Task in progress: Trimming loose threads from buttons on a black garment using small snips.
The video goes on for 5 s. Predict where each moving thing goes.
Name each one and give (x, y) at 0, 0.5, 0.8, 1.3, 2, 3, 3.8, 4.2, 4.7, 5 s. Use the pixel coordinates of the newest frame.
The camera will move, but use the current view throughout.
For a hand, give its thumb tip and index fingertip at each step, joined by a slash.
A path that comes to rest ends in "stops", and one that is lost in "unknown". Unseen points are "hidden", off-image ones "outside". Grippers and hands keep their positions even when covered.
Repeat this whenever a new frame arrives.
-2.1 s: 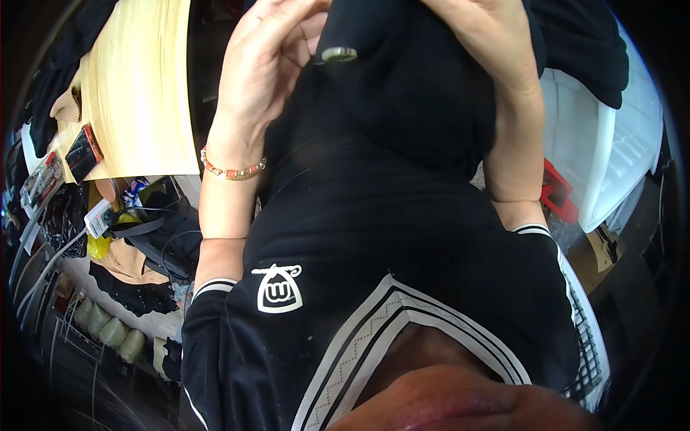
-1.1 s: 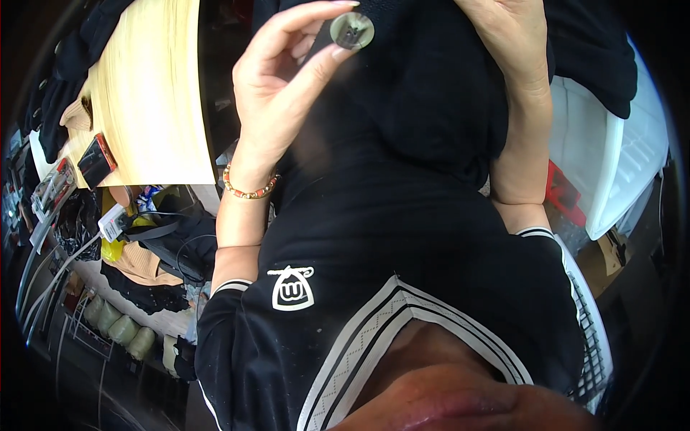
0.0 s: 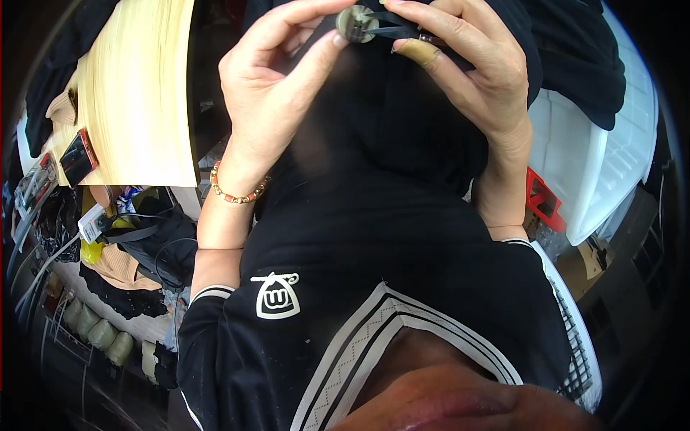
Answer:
black buttoned cardigan: (399, 97) (401, 98) (398, 92) (403, 106) (397, 108) (390, 90) (420, 106) (415, 97) (417, 106) (399, 111)
small thread snips: (408, 33) (386, 30) (434, 19) (436, 32) (437, 50) (421, 143) hidden hidden hidden (415, 49)
left hand: (330, 39)/outside (336, 44)/(334, 1) (341, 50)/(350, 18) (347, 54)/(357, 22) (304, 36)/(317, 22) (313, 43)/(327, 30) (319, 40)/(323, 4) (330, 45)/outside (320, 69)/(323, 14) (319, 63)/(308, 7)
right hand: (402, 48)/outside (393, 43)/(385, 6) (406, 28)/outside (409, 20)/outside (405, 55)/(399, 16) (412, 113)/(397, 105) outside outside outside (402, 65)/(401, 19)

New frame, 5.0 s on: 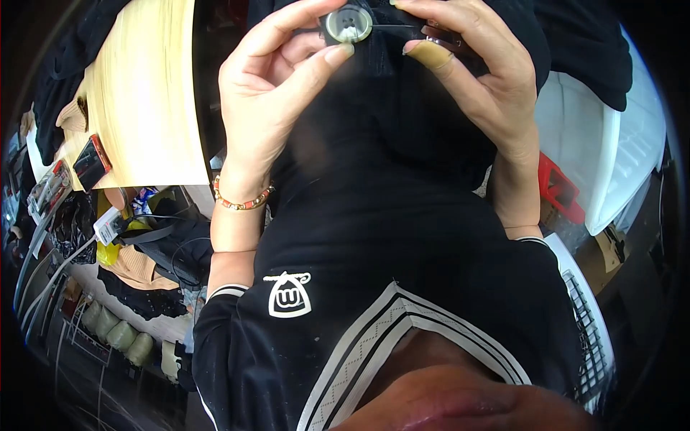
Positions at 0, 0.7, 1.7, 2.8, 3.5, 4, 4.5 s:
black buttoned cardigan: (410, 97) (412, 103) (412, 120) (382, 87) (401, 101) (403, 86) (400, 92)
small thread snips: (420, 32) (396, 33) (401, 60) (434, 85) (446, 31) (444, 36) (412, 35)
left hand: (326, 52)/outside (343, 55)/outside (320, 31)/(320, 5) (324, 39)/(332, 22) (332, 41)/(336, 20) (314, 38)/(327, 19) (325, 29)/(338, 15)
right hand: (409, 49)/(403, 3) (402, 52)/(396, 11) (381, 69)/(381, 32) (391, 93)/(388, 62) (394, 65)/(404, 60) (428, 58)/(423, 15) (407, 58)/(399, 17)

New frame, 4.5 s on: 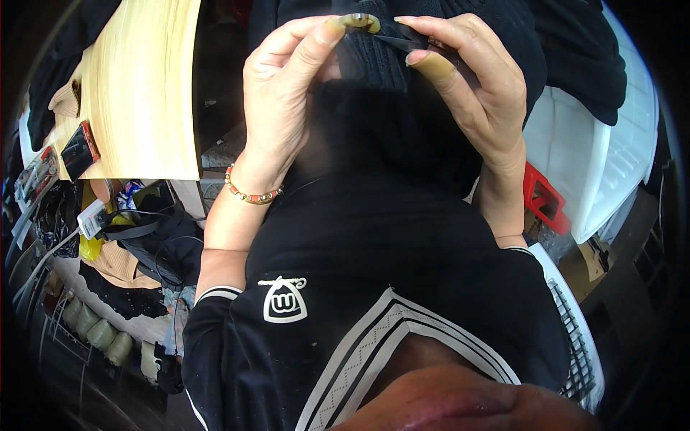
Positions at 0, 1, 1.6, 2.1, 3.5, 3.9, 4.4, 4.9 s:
black buttoned cardigan: (399, 97) (398, 99) (403, 99) (409, 103) (410, 118) stops
small thread snips: (415, 42) (416, 37) (413, 38) (422, 52) (392, 48) stops
left hand: (331, 29)/(344, 17) (330, 37)/(355, 23) (323, 36)/(341, 25) (340, 30)/(355, 19) (310, 38)/(326, 27) stops
right hand: (408, 64)/(403, 24) (410, 56)/(416, 18) (418, 54)/(420, 22) (425, 73)/(420, 29) (405, 64)/(403, 26) (405, 65)/(401, 31) (408, 62)/(408, 30) (410, 62)/(408, 24)

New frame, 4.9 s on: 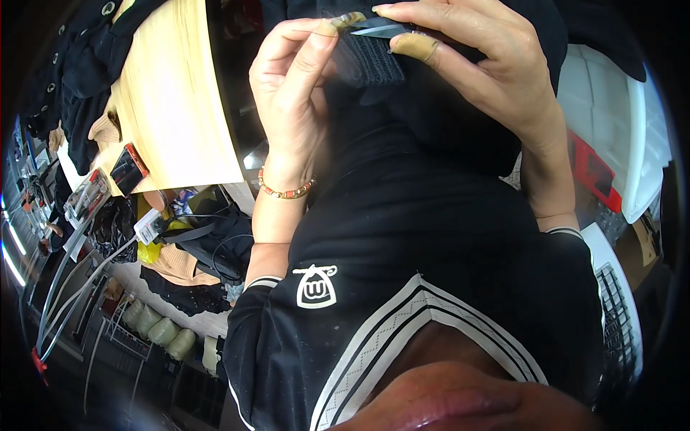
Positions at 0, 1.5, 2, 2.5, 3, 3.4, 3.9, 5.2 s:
black buttoned cardigan: (426, 102) (430, 109) (422, 99) (472, 66) (473, 70) (459, 62) (447, 64) (450, 67)
small thread snips: (388, 29) (421, 28) (405, 20) (542, 3) outside outside (523, 22) (526, 30)
left hand: (314, 43)/(323, 25) (342, 68)/(340, 20) (349, 62)/(340, 17) outside (467, 0)/outside outside outside (432, 2)/outside
right hand: (407, 42)/(394, 5) (378, 52)/(389, 35) (372, 45)/(366, 32) (504, 24)/outside (505, 0)/(485, 3) (500, 7)/(468, 2) (466, 3)/outside outside

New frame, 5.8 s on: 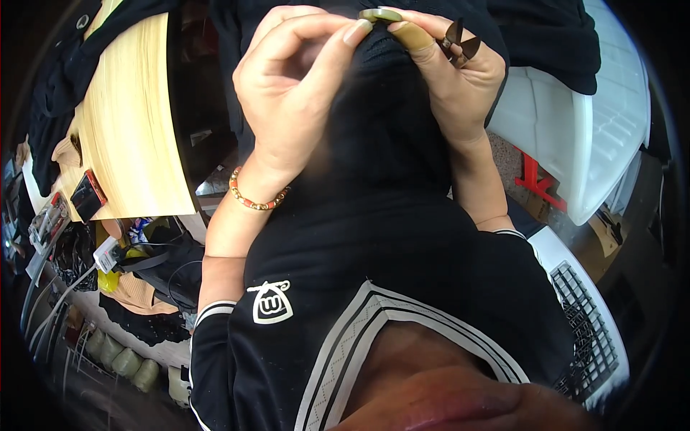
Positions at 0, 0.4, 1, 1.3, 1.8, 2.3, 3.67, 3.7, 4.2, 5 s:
black buttoned cardigan: (383, 108) (386, 104) (393, 103) (392, 102) (388, 109) (401, 85) (399, 164) (399, 177) (421, 111) (394, 120)
small thread snips: (457, 45) (446, 33) (418, 29) (400, 23) (405, 22) (502, 39) (574, 99) (562, 94) (632, 171) hidden
left hand: (344, 37)/(344, 28) (344, 32)/(346, 20) (357, 23)/(351, 11) (353, 22)/(346, 12) (331, 21)/(327, 11) (327, 46)/(301, 3) (448, 91)/(474, 40) (468, 118)/(509, 75) (282, 96)/(287, 82) (245, 116)/(242, 97)
right hand: (396, 34)/(392, 12) (391, 34)/(383, 11) (423, 37)/(440, 3) (422, 49)/(428, 17) (417, 27)/(430, 2) (461, 21)/outside (553, 81)/outside (528, 79)/outside (636, 174)/(610, 160) (616, 103)/(600, 115)

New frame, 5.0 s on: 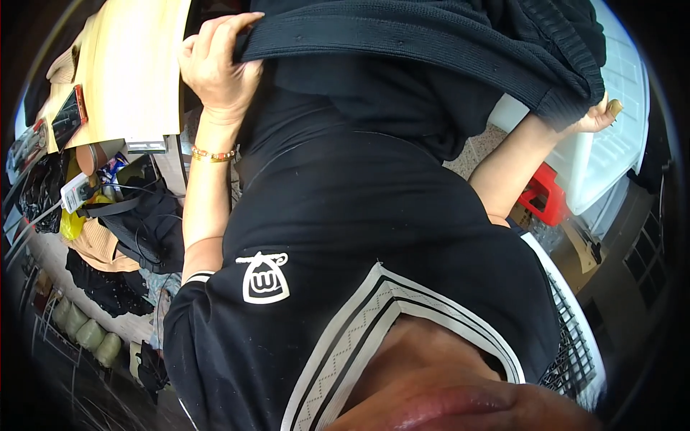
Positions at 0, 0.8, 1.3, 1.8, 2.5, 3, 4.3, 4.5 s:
black buttoned cardigan: (415, 54) (582, 30) hidden hidden hidden hidden hidden hidden
left hand: (256, 37)/(262, 12) (519, 23)/outside unknown

